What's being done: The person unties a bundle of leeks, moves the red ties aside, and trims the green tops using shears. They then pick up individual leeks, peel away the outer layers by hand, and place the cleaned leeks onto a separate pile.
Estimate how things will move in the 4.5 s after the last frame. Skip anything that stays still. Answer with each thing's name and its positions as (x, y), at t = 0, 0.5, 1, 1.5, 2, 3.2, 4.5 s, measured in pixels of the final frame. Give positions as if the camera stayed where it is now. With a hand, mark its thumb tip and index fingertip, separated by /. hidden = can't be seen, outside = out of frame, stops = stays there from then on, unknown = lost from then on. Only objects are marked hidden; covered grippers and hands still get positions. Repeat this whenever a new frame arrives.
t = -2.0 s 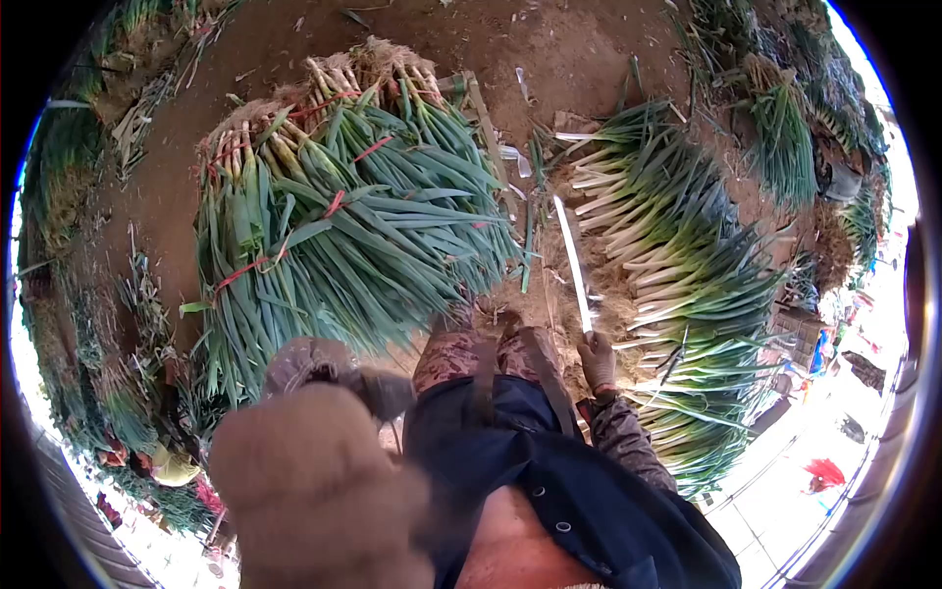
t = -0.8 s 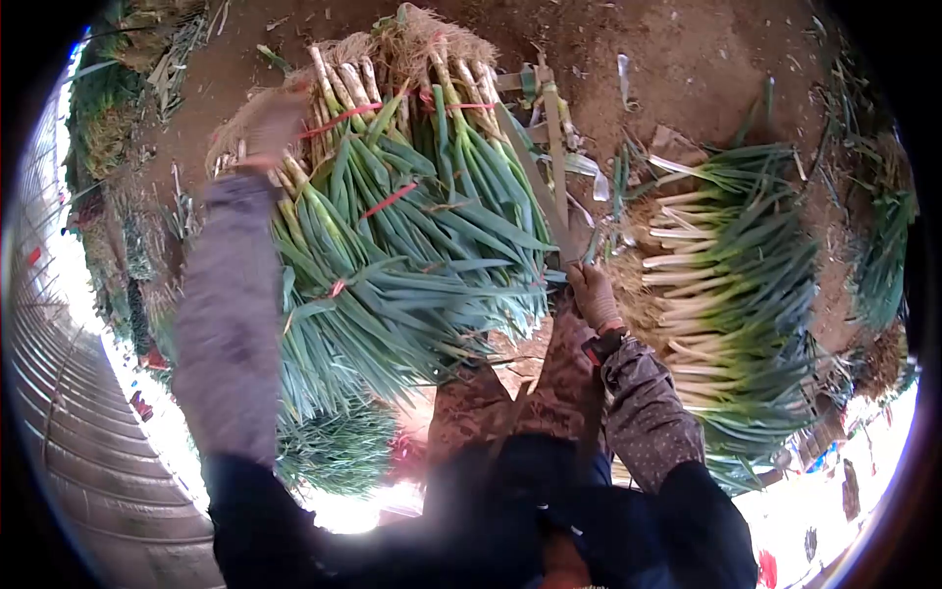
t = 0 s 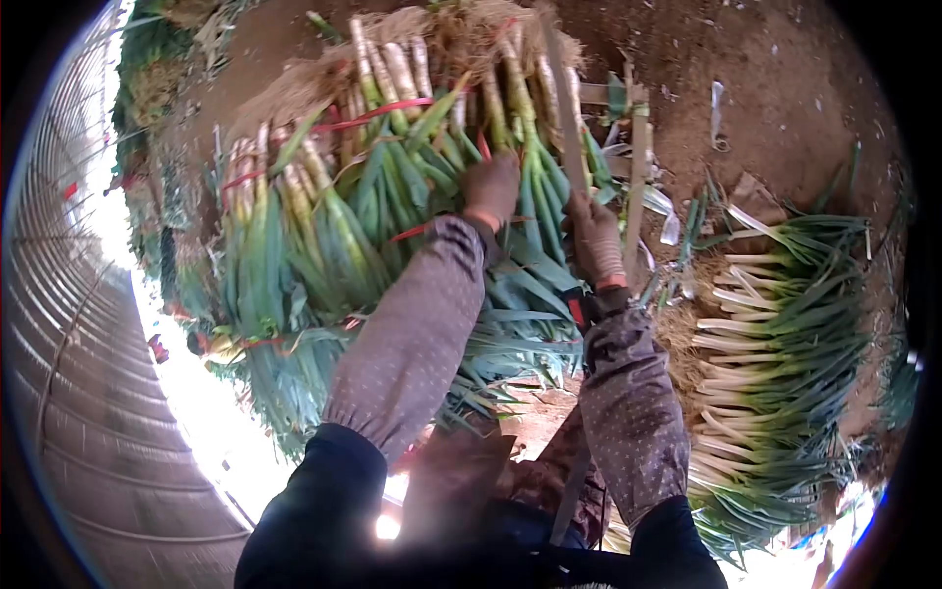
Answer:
long knife: (568, 118) (529, 236) (479, 217) (429, 212) (532, 238) (541, 315) (506, 175)
bunch of red plastic ties: (483, 144) (238, 193) (327, 96) (331, 93) (323, 224) (341, 259) (350, 156)
left hand: (521, 163)/(511, 168) (198, 168)/(215, 168) (391, 112)/(388, 109) (387, 117)/(382, 112) (359, 313)/(350, 305) (325, 337)/(325, 331) (396, 186)/(395, 177)
right hand: (579, 208)/(573, 230) (565, 346)/(559, 355) (527, 297)/(533, 324) (463, 288)/(467, 320) (564, 344)/(563, 362) (582, 425)/(578, 434) (532, 249)/(532, 265)

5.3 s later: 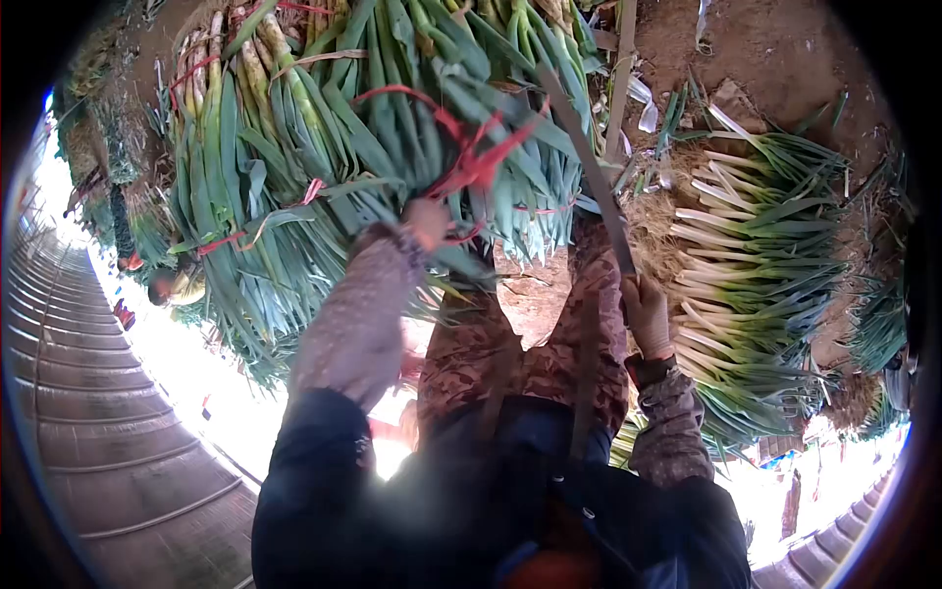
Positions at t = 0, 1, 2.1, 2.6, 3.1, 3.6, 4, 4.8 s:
long knife: (592, 174) (571, 293) (605, 318) (471, 259) (404, 297) (375, 261) (374, 264) (371, 256)
bunch of red plastic ties: (468, 159) (493, 166) (481, 239) (204, 375) (203, 306) (238, 239) (223, 264) (232, 241)
left hand: (445, 225)/(443, 218) (542, 223)/(540, 215) (502, 317)/(507, 313) (184, 458)/(171, 452) (258, 285)/(263, 276) (333, 242)/(326, 237) (290, 252)/(291, 244) (333, 252)/(332, 247)
right hand: (626, 283)/(622, 286) (581, 353)/(586, 362) (610, 391)/(607, 397) (521, 372)/(519, 373) (460, 382)/(468, 383) (411, 339)/(422, 340) (413, 337)/(426, 335) (397, 308)/(412, 306)

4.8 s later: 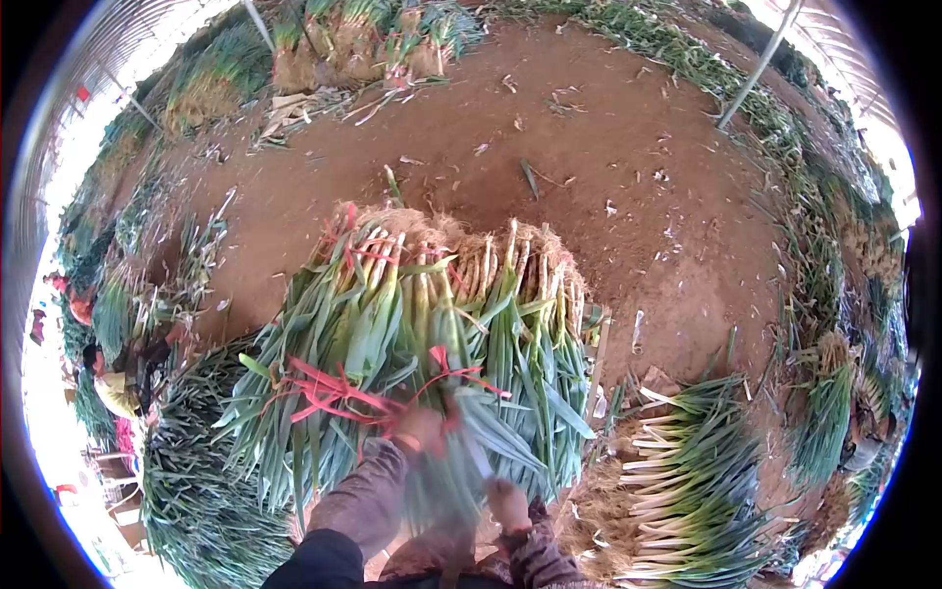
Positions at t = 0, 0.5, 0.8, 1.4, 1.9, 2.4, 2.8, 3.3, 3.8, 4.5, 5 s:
long knife: (475, 446) (518, 456) (482, 339) (464, 308) (450, 286) (500, 383) (578, 353) (561, 393) (483, 511) (189, 543) (210, 523)
bunch of red plastic ties: (341, 395) (328, 587) (299, 472) (373, 259) (366, 260) (366, 279) (420, 307) (256, 264) (191, 509) outside outside
left hand: (442, 439)/(433, 438) outside (308, 442)/(303, 447) (420, 246)/(419, 244) (424, 257)/(417, 254) (421, 280)/(422, 281) (410, 270)/(416, 258) (213, 272)/(216, 259) (161, 502)/(161, 492) outside/(190, 583) outside
right hand: (490, 482)/(493, 488) (555, 526)/(554, 539) (512, 420)/(509, 432) (488, 364)/(490, 379) (459, 318)/(461, 336) (541, 452)/(539, 459) (578, 426)/(572, 439) (569, 464)/(568, 476) (485, 575)/(490, 581) outside outside

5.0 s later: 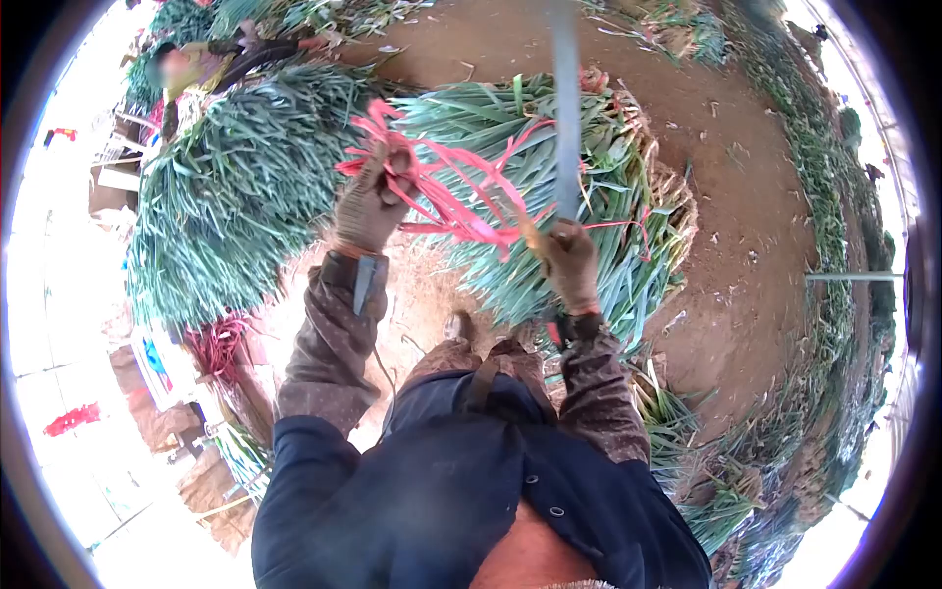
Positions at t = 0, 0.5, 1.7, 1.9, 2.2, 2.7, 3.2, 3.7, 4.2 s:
long knife: (567, 118) (615, 311) (595, 195) (701, 112) (767, 169) (525, 344) (430, 289) (400, 333) (373, 311)
bunch of red plastic ties: (439, 184) (412, 338) (359, 383) (328, 386) (311, 359) (300, 334) (215, 334) (291, 346) (233, 331)
left hand: (380, 152)/(392, 162) (386, 368)/(381, 370) (341, 377)/(338, 382) (315, 378)/(310, 384) (300, 362)/(296, 368) (246, 335)/(241, 339) (191, 334)/(188, 333) (249, 351)/(246, 350) (185, 333)/(187, 329)
right hand: (543, 234)/(550, 239) (582, 382)/(586, 380) (585, 283)/(591, 292) (680, 198)/(682, 207) (696, 230)/(697, 237) (460, 404)/(466, 406) (385, 366)/(394, 368) (373, 402)/(382, 400) (360, 388)/(368, 385)

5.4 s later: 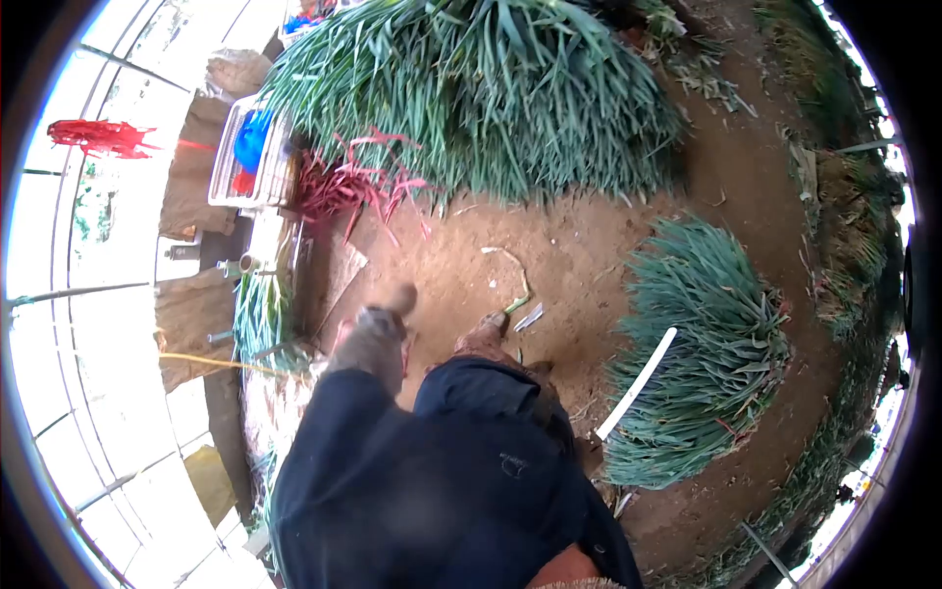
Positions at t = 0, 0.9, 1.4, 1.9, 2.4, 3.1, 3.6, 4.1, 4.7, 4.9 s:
long knife: (639, 383) (619, 410) (610, 423) (598, 421) (587, 420) (607, 412) (588, 431) (613, 432) (575, 500) (585, 506)
left hand: (417, 294)/(415, 291) (451, 318)/(450, 312) (461, 330)/(461, 326) (463, 340)/(463, 337) (466, 335)/(466, 331) (470, 342)/(471, 341) (495, 332)/(496, 332) (513, 358)/(508, 362) (583, 424)/(578, 419) (584, 423)/(580, 418)
right hand: (580, 438)/(585, 441) (576, 450)/(568, 453) (572, 454)/(556, 459) (569, 453)/(549, 460) (565, 448)/(544, 455) (579, 449)/(561, 454) (554, 460)/(542, 459) (586, 465)/(572, 462) (574, 504)/(560, 502) (575, 511)/(563, 508)

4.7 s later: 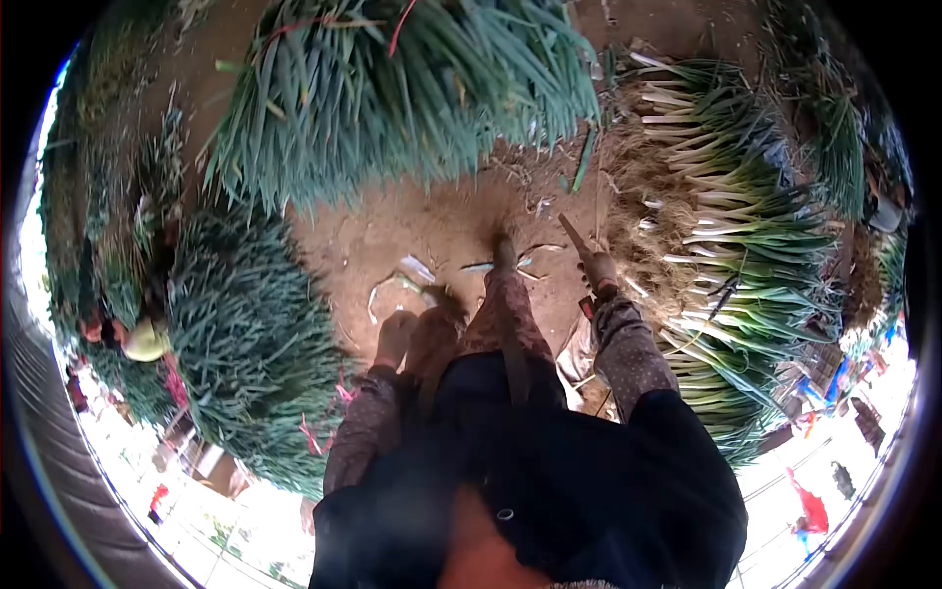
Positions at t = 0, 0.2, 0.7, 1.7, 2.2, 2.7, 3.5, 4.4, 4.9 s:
long knife: (575, 240) (588, 218) (498, 254) hidden hidden hidden hidden hidden hidden
black air gun with hose: (721, 299) (721, 299) (721, 299) (721, 299) (721, 299) (721, 299) (721, 299) (724, 282) (766, 340)
left hand: (413, 318)/(414, 320) (416, 310)/(415, 313) (412, 293)/(410, 291) (420, 288)/(419, 285) (461, 340)/(455, 335) (566, 343)/(558, 342) (585, 288)/(573, 290) (712, 226)/(706, 220) (799, 236)/(810, 216)
right hand: (579, 246)/(580, 263) (594, 240)/(591, 256) (503, 251)/(517, 250) (422, 434)/(421, 433) (516, 432)/(508, 434) (620, 457)/(617, 454) (715, 351)/(720, 350) (729, 294)/(728, 299) (770, 340)/(775, 340)

